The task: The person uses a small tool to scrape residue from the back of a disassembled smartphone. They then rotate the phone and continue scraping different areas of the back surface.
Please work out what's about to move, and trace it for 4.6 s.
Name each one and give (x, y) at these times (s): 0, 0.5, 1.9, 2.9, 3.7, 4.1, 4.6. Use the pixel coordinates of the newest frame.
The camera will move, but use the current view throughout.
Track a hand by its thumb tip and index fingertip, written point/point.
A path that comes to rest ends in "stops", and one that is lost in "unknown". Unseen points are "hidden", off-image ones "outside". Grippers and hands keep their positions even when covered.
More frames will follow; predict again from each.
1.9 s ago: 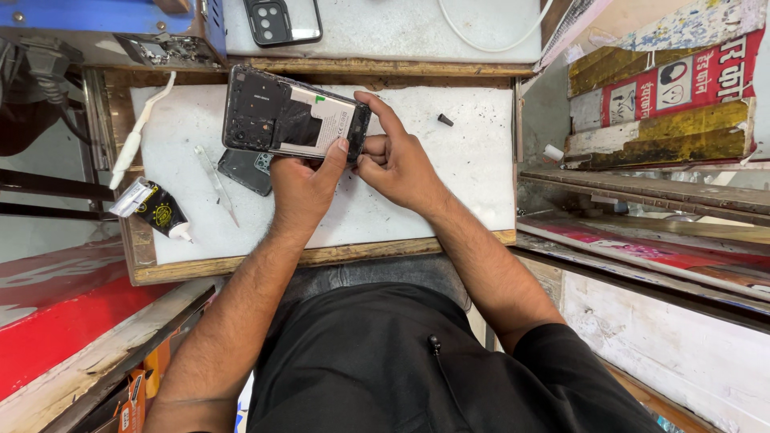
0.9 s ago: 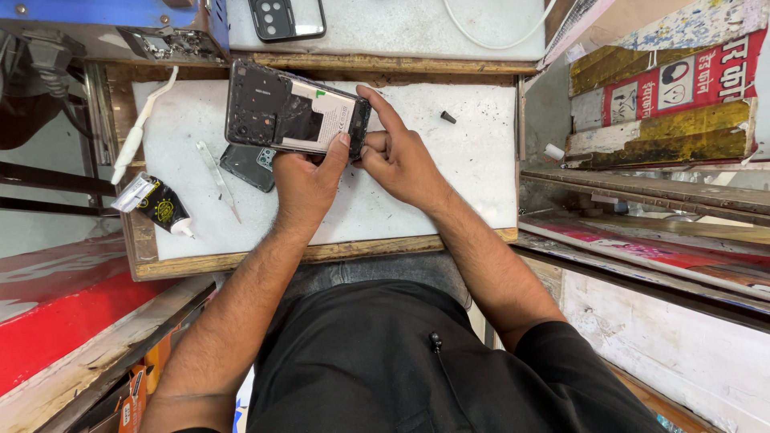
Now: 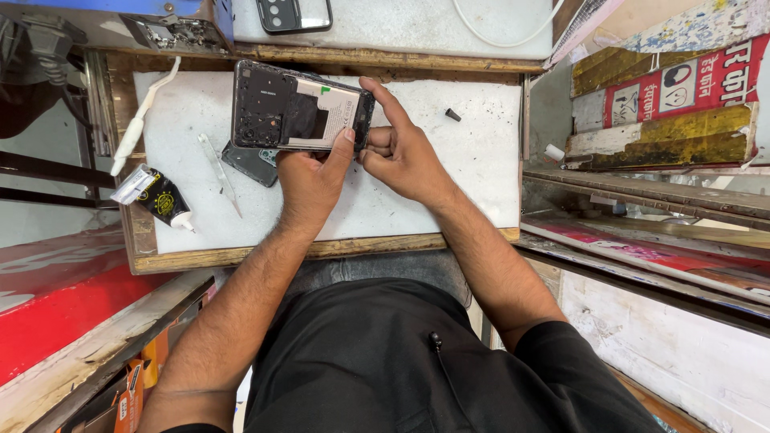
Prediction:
right hand: (367, 155)/(370, 78) (368, 156)/(370, 80) (369, 156)/(366, 79) (368, 153)/(366, 78) (370, 148)/(374, 82) (364, 151)/(354, 113) (364, 147)/(354, 120)

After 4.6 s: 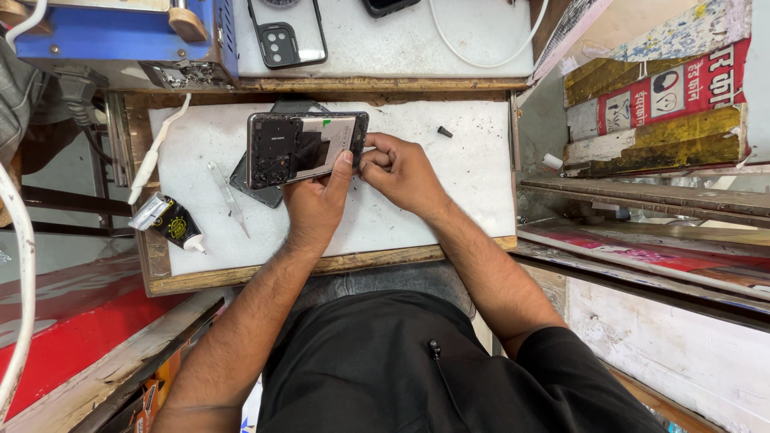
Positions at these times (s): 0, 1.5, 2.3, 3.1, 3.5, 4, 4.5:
disassembled smartphone with exposed battery: (307, 147) (298, 147) (296, 148) (293, 144) stops

